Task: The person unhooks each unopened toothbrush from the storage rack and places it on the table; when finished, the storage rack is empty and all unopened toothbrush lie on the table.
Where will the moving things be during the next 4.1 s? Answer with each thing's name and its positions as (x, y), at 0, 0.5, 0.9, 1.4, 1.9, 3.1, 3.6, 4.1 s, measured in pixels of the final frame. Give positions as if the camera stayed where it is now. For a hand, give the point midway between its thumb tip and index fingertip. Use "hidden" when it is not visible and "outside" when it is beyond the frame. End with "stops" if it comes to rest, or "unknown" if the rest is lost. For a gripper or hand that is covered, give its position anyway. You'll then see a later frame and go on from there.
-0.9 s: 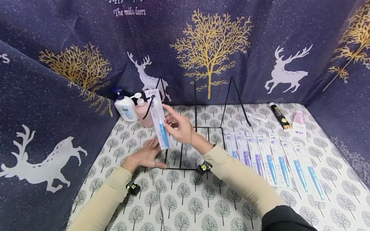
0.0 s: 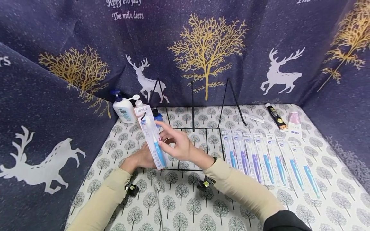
packaged blue toothbrush: (151, 137) (150, 144) (146, 148) (164, 146) (238, 137) (312, 158) (322, 166) (323, 170)
right hand: (157, 134) (156, 141) (153, 146) (175, 145) (248, 138) (318, 146) (325, 155) (327, 161)

